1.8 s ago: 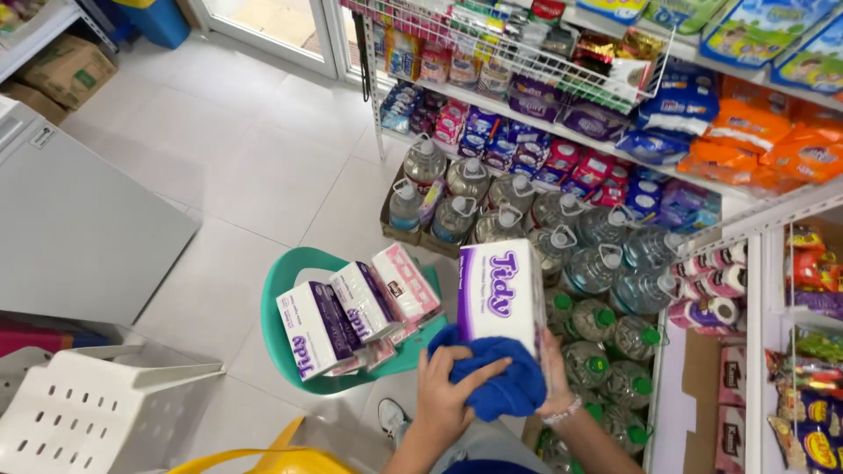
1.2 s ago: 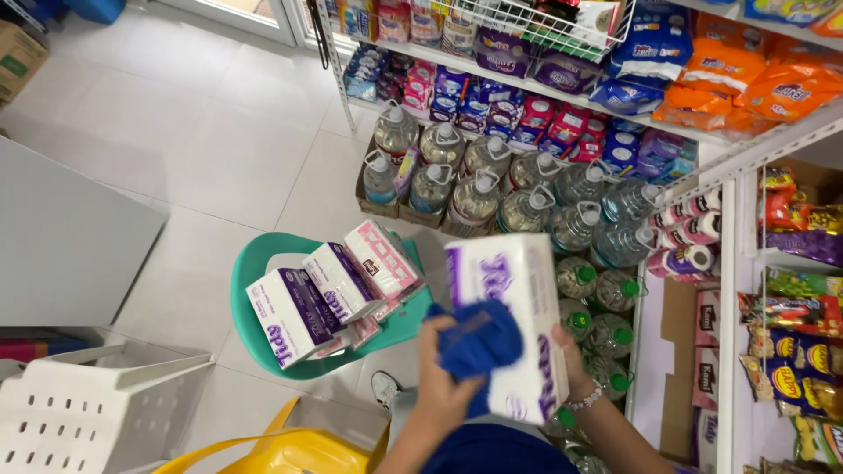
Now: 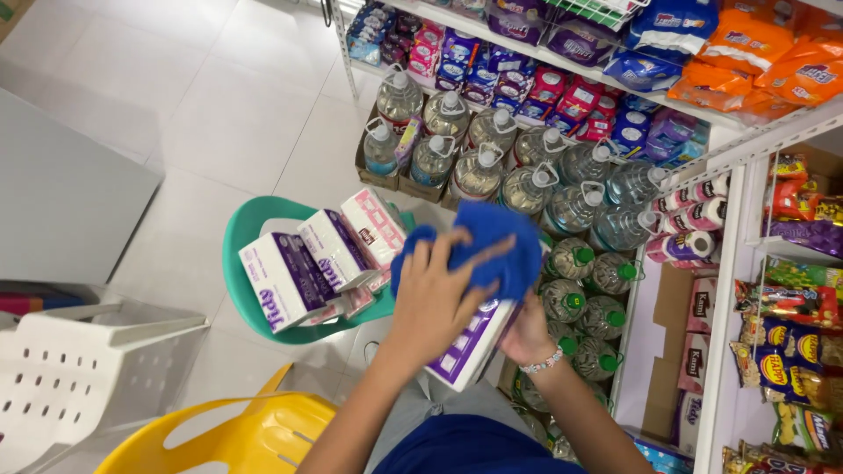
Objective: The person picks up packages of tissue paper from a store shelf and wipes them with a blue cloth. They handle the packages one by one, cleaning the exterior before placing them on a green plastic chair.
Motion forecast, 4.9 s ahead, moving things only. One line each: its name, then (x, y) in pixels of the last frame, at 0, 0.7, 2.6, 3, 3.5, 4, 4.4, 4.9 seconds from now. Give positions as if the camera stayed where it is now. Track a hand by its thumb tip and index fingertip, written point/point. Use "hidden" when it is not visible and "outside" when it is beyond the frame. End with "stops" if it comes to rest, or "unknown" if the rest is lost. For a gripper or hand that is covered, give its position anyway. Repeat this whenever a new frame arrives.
blue cloth: (485, 253) (487, 328) (400, 338) (298, 349) (255, 391) (423, 359) (437, 315) (536, 338)
white and purple Tidy tissue pack: (474, 336) (505, 286) (541, 291) (531, 297) (493, 317) (516, 331) (514, 386) (613, 401)
left hand: (490, 289)/(510, 243) (488, 358)/(489, 316) (383, 320)/(405, 311) (261, 375)/(289, 326) (243, 420)/(260, 366) (443, 417)/(448, 366) (468, 369)/(488, 362) (574, 426)/(575, 404)
right hand: (529, 287)/(490, 276) (496, 361)/(529, 272) (550, 362)/(560, 317) (551, 346)/(549, 301) (526, 348)/(507, 313) (563, 337)/(534, 325) (565, 365)/(543, 352) (654, 445)/(645, 394)

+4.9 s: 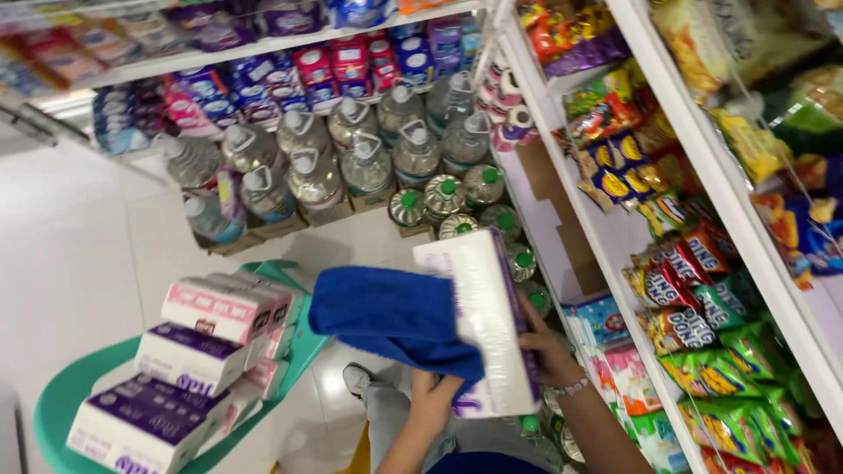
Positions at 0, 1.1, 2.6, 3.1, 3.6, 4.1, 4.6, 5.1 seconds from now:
blue cloth: (393, 320) (447, 312) (432, 346) (417, 368) (416, 355) (424, 347) (437, 321) (298, 322)
white and purple Tidy tissue pack: (485, 323) (488, 355) (596, 259) (602, 246) (605, 253) (636, 233) (620, 250) (620, 250)
left hand: (463, 369)/(459, 348) (458, 329)/(462, 330) (436, 362)/(435, 359) (419, 380)/(414, 377) (420, 369)/(416, 361) (428, 360)/(426, 356) (442, 337)/(425, 324) (300, 338)/(287, 347)
right hand: (522, 340)/(513, 294) (513, 386)/(515, 359) (578, 247)/(602, 255) (583, 238)/(610, 223) (586, 242)/(619, 226) (618, 234)/(650, 211) (486, 253)/(488, 248) (370, 312)/(368, 309)

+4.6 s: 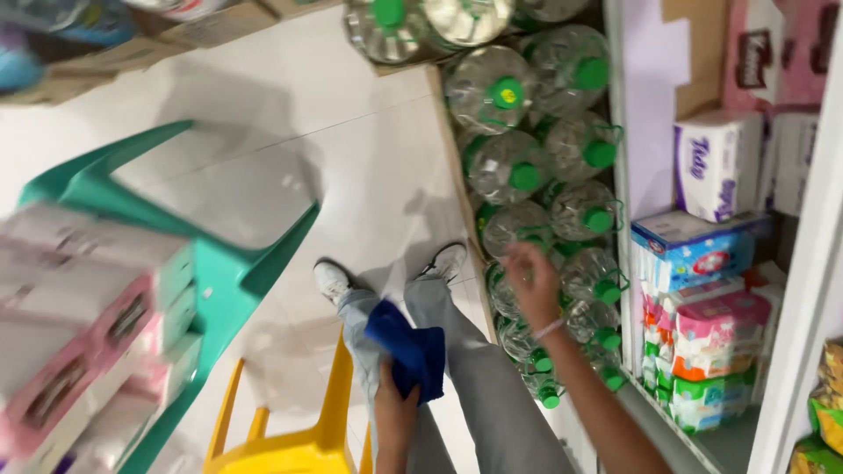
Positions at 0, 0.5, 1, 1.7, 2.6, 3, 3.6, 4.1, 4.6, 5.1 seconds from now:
blue cloth: (410, 350) outside outside outside outside outside hidden hidden hidden hidden
left hand: (414, 383)/(391, 354) outside outside outside outside outside unknown
right hand: (506, 260)/(509, 249) (284, 421)/(281, 413) outside outside outside/(404, 450) outside outside outside unknown

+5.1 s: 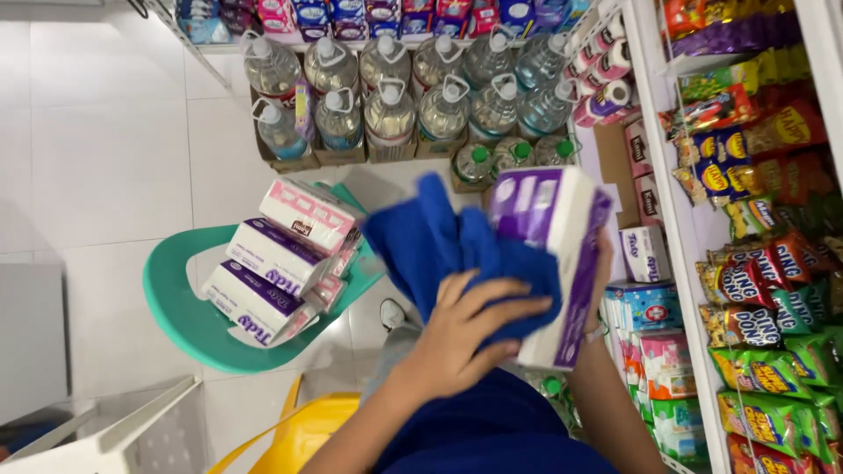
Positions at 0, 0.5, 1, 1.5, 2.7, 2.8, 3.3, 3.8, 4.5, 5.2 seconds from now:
blue cloth: (454, 259) (458, 226) (462, 195) (531, 246) (501, 305) (516, 283) (479, 279) (530, 198) (499, 302) (495, 281)
white and purple Tidy tissue pack: (551, 263) (471, 280) (509, 288) (556, 282) (654, 246) (637, 247) (630, 259) (578, 297) (572, 288) (572, 271)
left hand: (518, 351)/(537, 307) (436, 253)/(448, 235) (522, 228)/(536, 189) (548, 294)/(566, 267) (508, 326)/(506, 293) (560, 339)/(562, 311) (524, 330)/(539, 324) (568, 288)/(583, 260) (500, 276)/(512, 264) (525, 286)/(518, 265)
right hand: (604, 227)/(553, 207) (524, 252)/(504, 229) (548, 283)/(522, 269) (589, 295)/(561, 286) (695, 270)/(657, 238) (670, 269)/(633, 239) (673, 285)/(628, 250) (543, 346)/(595, 270) (585, 308)/(553, 295) (560, 302)/(612, 268)

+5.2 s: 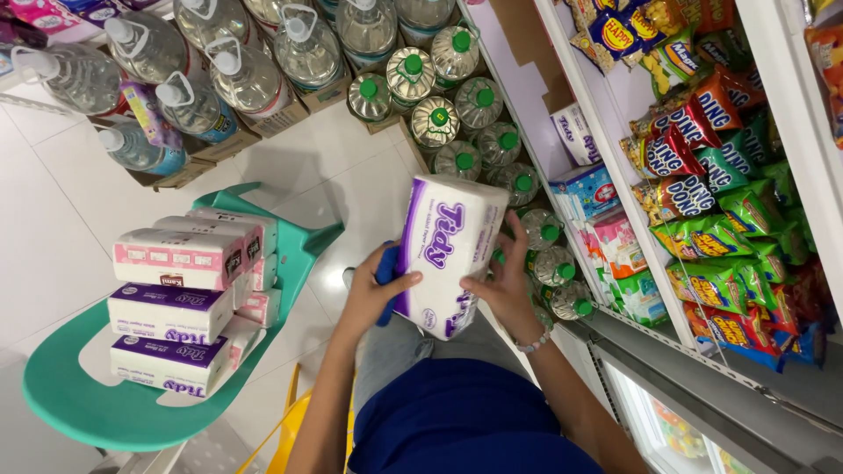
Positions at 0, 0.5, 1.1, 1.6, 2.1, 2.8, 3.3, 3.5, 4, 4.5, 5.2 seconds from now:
blue cloth: (387, 279) (388, 306) (385, 272) (388, 298) (394, 285) (396, 277) (393, 293) (348, 284) (225, 340) (232, 364) (191, 469)
white and purple Tidy tissue pack: (448, 257) (443, 257) (485, 214) (554, 106) (559, 101) (572, 101) (558, 127) stops
white and purple Tidy tissue pack: (167, 365) (167, 365) (167, 365) (167, 365) (167, 365) (167, 365) (167, 365) (167, 365) (171, 334) (210, 325) (340, 289)
left hand: (419, 275)/(412, 248) (423, 274)/(416, 231) (379, 254)/(374, 254) (406, 293)/(395, 291) (406, 283)/(400, 280) (412, 276)/(404, 272) (416, 287)/(409, 297) (345, 298)/(329, 282) (203, 324)/(155, 375) (206, 350)/(200, 381) outside/(181, 435)
right hand: (461, 280)/(512, 215) (482, 282)/(502, 209) (496, 232)/(499, 173) (535, 131)/(574, 87) (549, 117)/(582, 74) (542, 130)/(544, 98) (417, 228)/(411, 211) (384, 277)/(376, 262) (391, 290)/(386, 274) (336, 294)/(331, 284) (310, 278)/(296, 310)

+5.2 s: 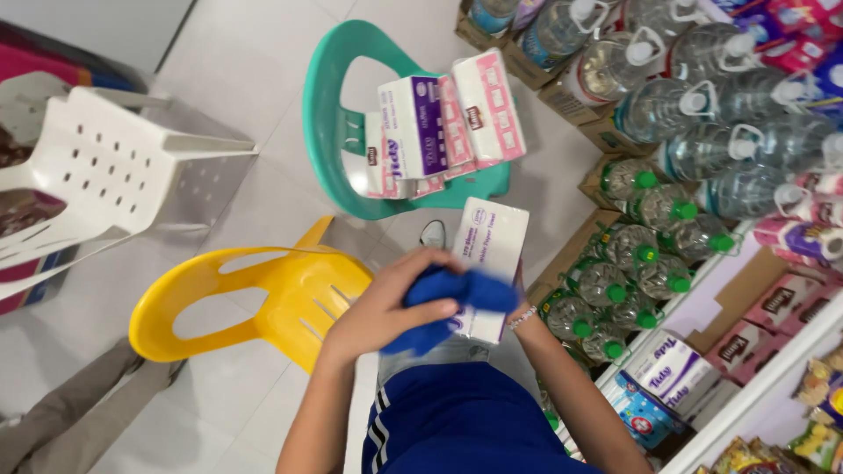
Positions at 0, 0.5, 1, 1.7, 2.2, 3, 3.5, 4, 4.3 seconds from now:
blue cloth: (448, 305) (583, 272) (600, 265) (580, 274) (625, 316) (612, 232) (635, 375) (698, 304) (663, 284)
white and purple Tidy tissue pack: (487, 263) (507, 278) (626, 293) (591, 290) (637, 349) (609, 359) (665, 371) (619, 349) (634, 351)
left hand: (456, 310)/(457, 270) (558, 353)/(588, 321) (574, 336)/(594, 283) (583, 320)/(587, 264) (614, 359)/(646, 338) (595, 250)/(603, 231) (661, 416)/(674, 403) (754, 297)/(761, 272) (714, 306)/(715, 292)
right hand: (516, 247)/(470, 244) (578, 288)/(555, 267) (638, 334)/(599, 288) (611, 333)/(617, 299) (662, 365)/(648, 324) (651, 364)/(623, 339) (691, 416)/(663, 368) (581, 378)/(678, 353) (588, 377)/(700, 378)

